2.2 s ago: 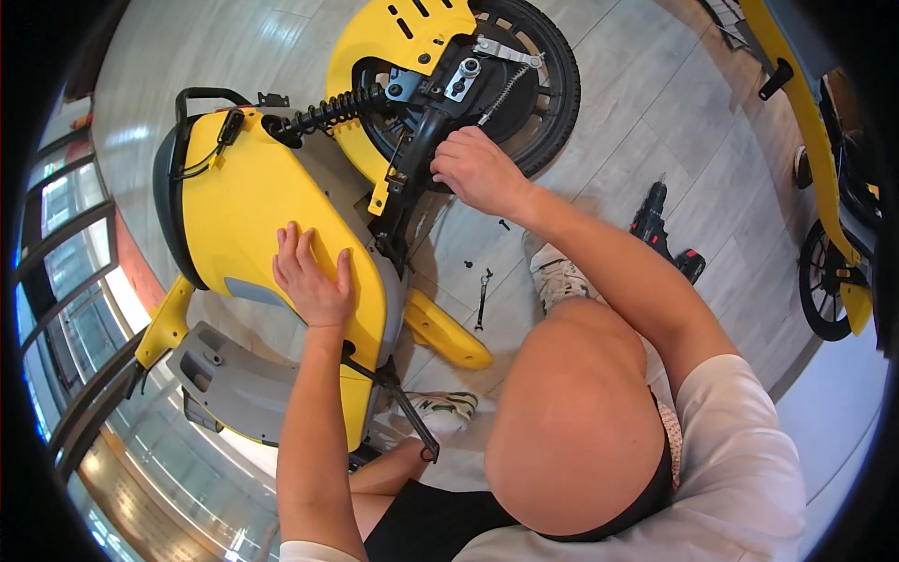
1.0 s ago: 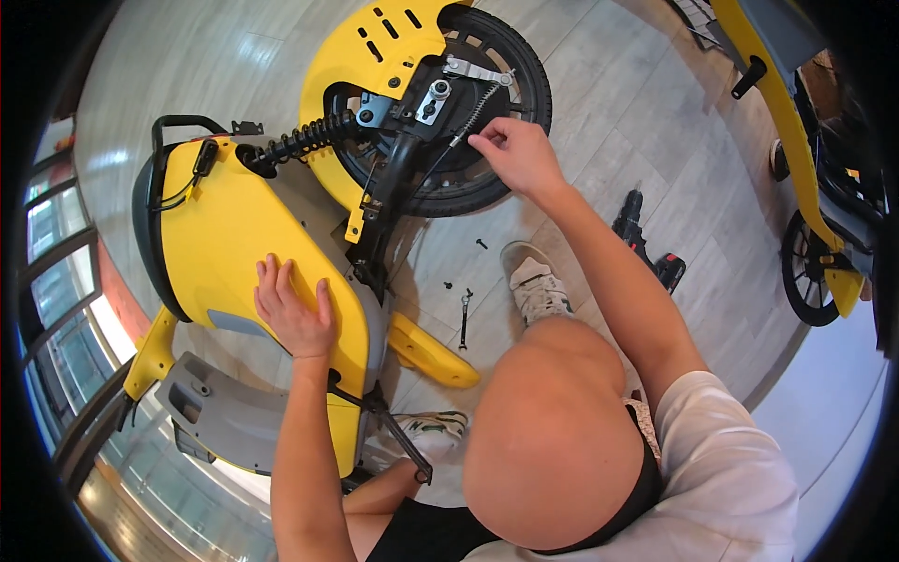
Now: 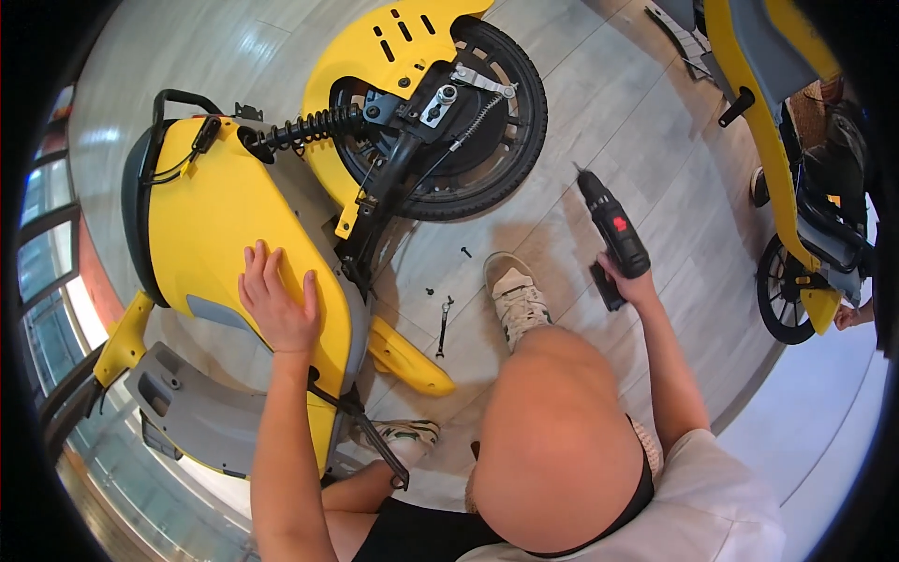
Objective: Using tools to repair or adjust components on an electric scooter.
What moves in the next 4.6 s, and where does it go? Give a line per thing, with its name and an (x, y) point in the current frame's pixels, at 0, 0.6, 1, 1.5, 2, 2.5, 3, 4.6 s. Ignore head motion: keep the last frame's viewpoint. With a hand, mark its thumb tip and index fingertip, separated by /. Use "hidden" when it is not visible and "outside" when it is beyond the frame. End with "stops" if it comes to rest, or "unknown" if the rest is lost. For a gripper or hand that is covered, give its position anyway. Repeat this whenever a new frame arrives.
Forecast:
black and red cordless drill: (615, 236) (536, 150) (536, 152) (533, 143) (539, 119) (434, 117) (411, 95) (436, 99)
right hand: (599, 255)/(607, 247) (527, 168)/(528, 150) (533, 170)/(533, 153) (529, 144)/(532, 152) (521, 115)/(530, 140) (511, 103)/(509, 81) (508, 102)/(485, 86) (491, 111)/(492, 98)

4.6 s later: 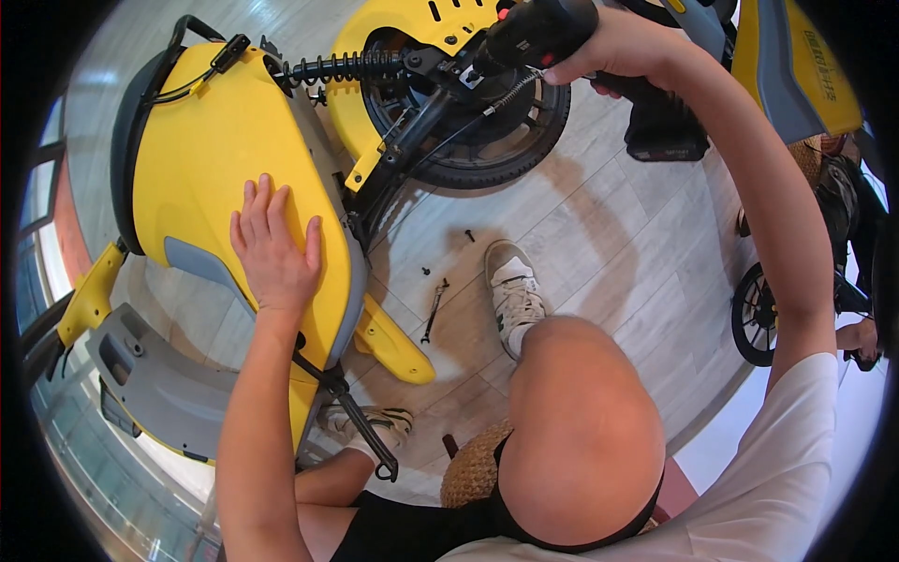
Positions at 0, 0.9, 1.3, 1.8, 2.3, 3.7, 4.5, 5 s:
black and red cordless drill: (559, 35) (515, 60) (508, 45) (552, 45) (559, 61) (607, 268) (627, 240) (627, 240)
right hand: (560, 78)/(557, 69) (578, 64)/(562, 35) (574, 55)/(569, 24) (614, 79)/(591, 42) (615, 105)/(593, 78) (608, 275)/(624, 257) (488, 107)/(488, 126) (483, 115)/(476, 118)

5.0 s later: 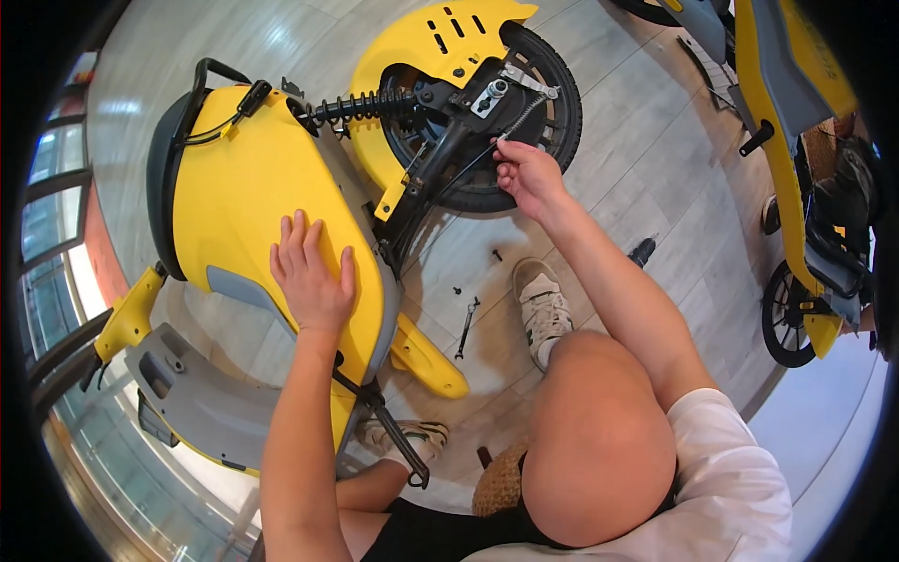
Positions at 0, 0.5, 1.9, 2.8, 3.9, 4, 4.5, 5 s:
right hand: (500, 141)/(494, 144) (494, 135)/(490, 143) (498, 133)/(498, 145) (494, 132)/(497, 149) (499, 136)/(488, 142) (497, 136)/(489, 144) (539, 105)/(538, 119) (482, 58)/(469, 55)

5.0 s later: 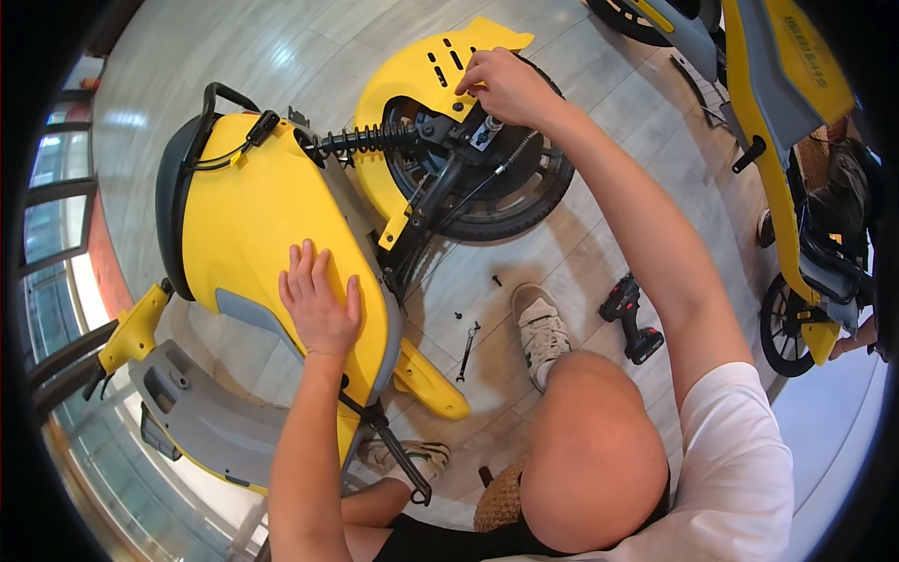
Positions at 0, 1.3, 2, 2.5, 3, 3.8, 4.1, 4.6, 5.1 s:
black and red cordless drill: (627, 312) (626, 293) (559, 138) (531, 137) (514, 122) (391, 75) (438, 92) (632, 202) (621, 279)
right hand: (476, 92)/(465, 89) (619, 308)/(635, 292) (551, 157)/(558, 153) (537, 154)/(543, 150) (539, 142)/(541, 129) (504, 73)/(522, 60) (524, 79)/(524, 69) (621, 224)/(633, 211) (607, 299)/(629, 276)

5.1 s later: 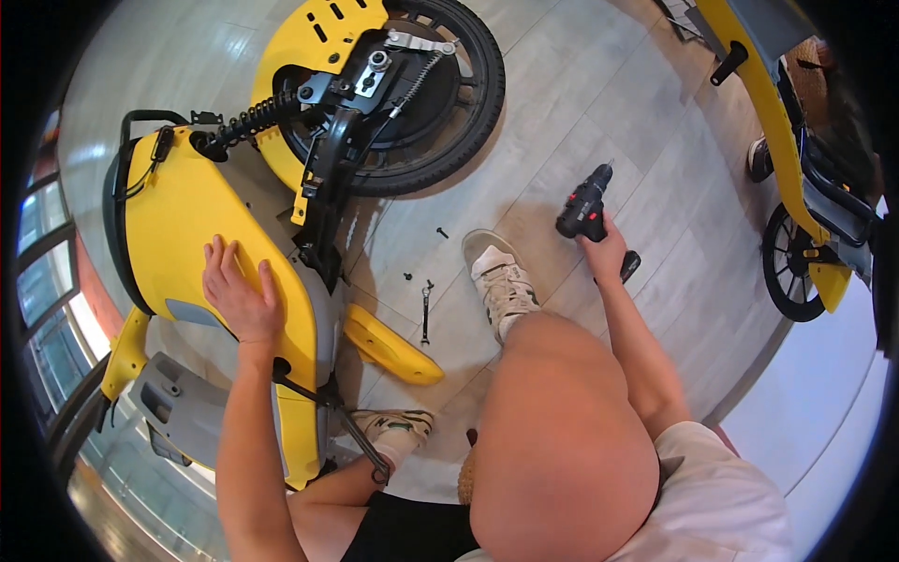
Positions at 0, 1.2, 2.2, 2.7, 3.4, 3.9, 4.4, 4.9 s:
right hand: (579, 238)/(603, 210) (410, 129)/(409, 109) (389, 149)/(373, 128) (390, 140)/(375, 128) (385, 129)/(380, 141) (395, 119)/(381, 128) (398, 121)/(381, 126) (400, 121)/(384, 121)

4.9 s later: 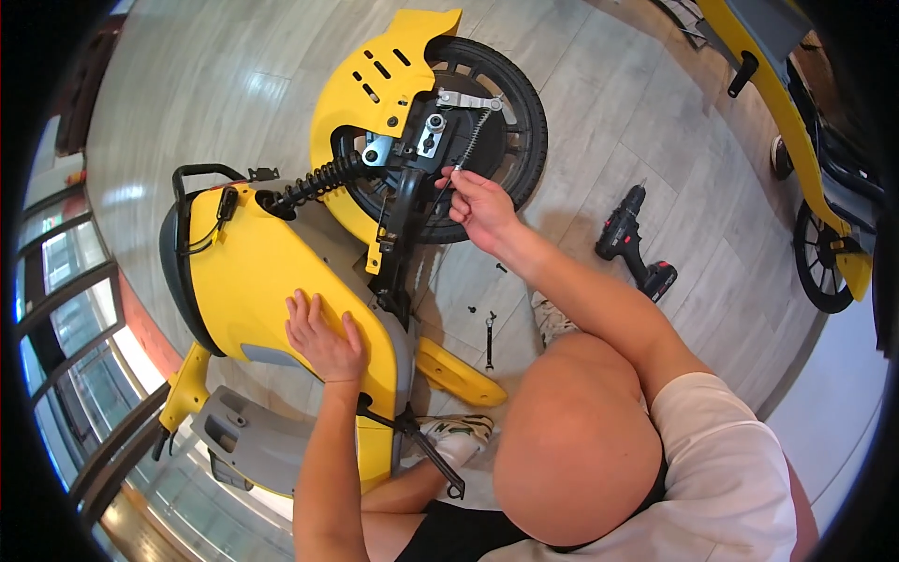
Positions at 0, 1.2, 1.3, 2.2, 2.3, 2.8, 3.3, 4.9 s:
right hand: (457, 173)/(441, 173) (455, 169)/(443, 178) (458, 168)/(444, 175) (452, 173)/(439, 181) (450, 173)/(439, 181) (467, 165)/(467, 186) (500, 83)/(509, 99) (498, 104)/(514, 92)

